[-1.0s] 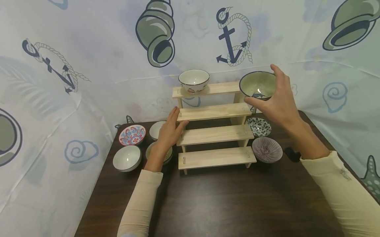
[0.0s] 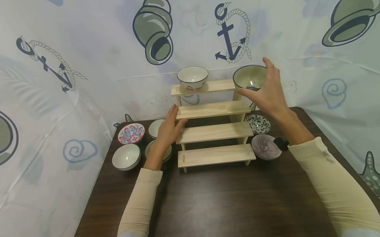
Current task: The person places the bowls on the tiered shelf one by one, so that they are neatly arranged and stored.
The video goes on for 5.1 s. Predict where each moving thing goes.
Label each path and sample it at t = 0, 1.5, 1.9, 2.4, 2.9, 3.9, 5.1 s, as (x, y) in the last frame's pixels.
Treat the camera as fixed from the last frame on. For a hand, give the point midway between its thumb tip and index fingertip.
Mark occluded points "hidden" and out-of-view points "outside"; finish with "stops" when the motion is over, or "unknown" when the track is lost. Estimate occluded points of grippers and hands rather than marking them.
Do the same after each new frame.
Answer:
olive green bowl with dark rim: (250, 78) (241, 74) (240, 73) (237, 72) (233, 71) (226, 73) (229, 74)
right hand: (244, 73) (236, 69) (235, 68) (231, 67) (227, 65) (221, 67) (238, 82)

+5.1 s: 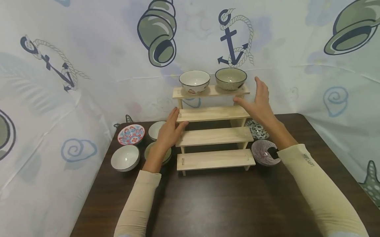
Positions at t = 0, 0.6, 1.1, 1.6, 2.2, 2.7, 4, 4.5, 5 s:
purple striped bowl: (265, 153) (265, 153) (265, 153) (265, 153) (265, 153) (265, 153) (266, 151) (276, 145) (279, 139)
right hand: (240, 87) (246, 102) unknown

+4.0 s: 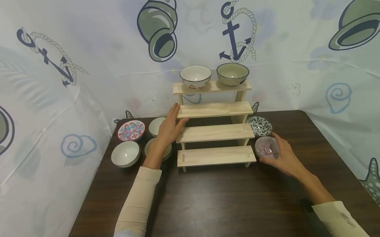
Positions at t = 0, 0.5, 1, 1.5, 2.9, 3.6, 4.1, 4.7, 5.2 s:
purple striped bowl: (267, 148) (278, 143) (281, 137) (281, 136) (260, 119) (244, 115) (235, 113) (221, 110) (218, 109)
right hand: (261, 145) (272, 138) (274, 133) (273, 131) (250, 117) (235, 114) (226, 112) (213, 109) (209, 107)

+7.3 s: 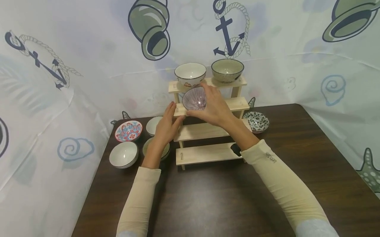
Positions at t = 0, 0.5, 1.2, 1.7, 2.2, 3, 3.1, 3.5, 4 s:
right hand: (188, 97) (185, 99) (184, 99) (186, 100) (198, 102) (217, 109) (219, 110) (229, 111) (241, 112)

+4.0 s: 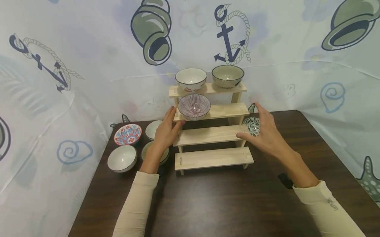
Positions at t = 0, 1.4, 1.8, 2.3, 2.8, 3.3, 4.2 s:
right hand: (241, 118) (254, 122) (256, 122) (258, 118) (256, 118) (251, 123) (252, 126)

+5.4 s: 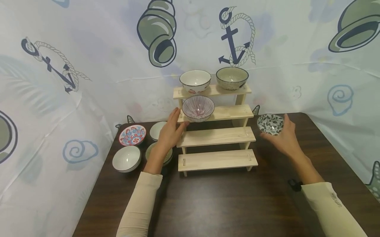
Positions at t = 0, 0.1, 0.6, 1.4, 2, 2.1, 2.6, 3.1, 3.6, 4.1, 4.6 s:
black and white floral bowl: (271, 124) (272, 125) (276, 123) (281, 123) (285, 124) (285, 124) (284, 127) (282, 127) (273, 127) (264, 122) (258, 117)
right hand: (269, 123) (270, 123) (274, 120) (279, 120) (283, 120) (283, 120) (283, 124) (280, 125) (271, 124) (262, 120) (255, 114)

